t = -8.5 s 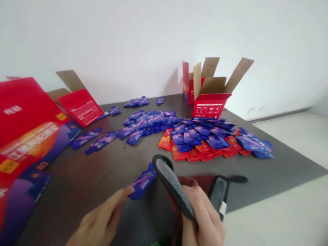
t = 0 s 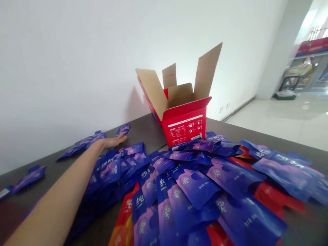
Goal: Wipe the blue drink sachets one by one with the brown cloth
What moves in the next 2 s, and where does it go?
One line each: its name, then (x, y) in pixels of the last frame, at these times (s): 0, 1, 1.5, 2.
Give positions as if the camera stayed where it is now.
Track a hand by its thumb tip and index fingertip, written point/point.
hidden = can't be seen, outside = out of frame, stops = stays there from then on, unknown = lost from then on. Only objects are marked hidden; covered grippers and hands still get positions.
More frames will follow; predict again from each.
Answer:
blue drink sachet: (124, 130) (91, 121) hidden hidden
left hand: (127, 140)/(126, 136) (92, 131)/(98, 113) unknown

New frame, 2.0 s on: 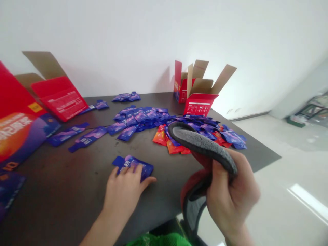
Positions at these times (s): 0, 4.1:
brown and grey cloth: (200, 171) (150, 164)
blue drink sachet: (134, 166) (122, 196)
left hand: (149, 176)/(140, 170) (110, 231)/(130, 213)
right hand: (217, 162)/(209, 158) (121, 163)/(117, 161)

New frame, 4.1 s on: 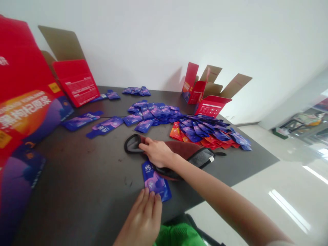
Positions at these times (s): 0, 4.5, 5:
brown and grey cloth: (173, 156) (245, 172) (186, 183)
blue drink sachet: (112, 95) (137, 171) (153, 165)
left hand: (146, 214)/(159, 199) (122, 203)/(139, 171) (147, 220)/(156, 212)
right hand: (145, 152)/(141, 150) (243, 184)/(238, 178) (150, 195)/(150, 191)

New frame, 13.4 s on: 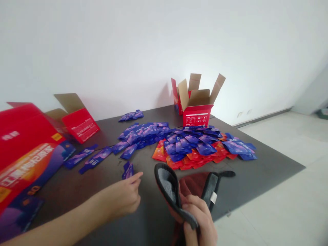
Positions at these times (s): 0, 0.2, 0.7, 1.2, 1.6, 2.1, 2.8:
brown and grey cloth: (189, 191) (190, 195) (183, 197) (164, 197) (156, 210) (163, 184) (160, 185)
blue drink sachet: hidden (132, 178) (133, 185) (130, 201) (131, 209) (136, 204) (136, 206)
right hand: (190, 217)/(180, 211) (192, 218)/(184, 212) (175, 204)/(166, 194) (132, 196)/(127, 194) (126, 204)/(125, 202) (131, 178)/(130, 176) (131, 181)/(129, 179)

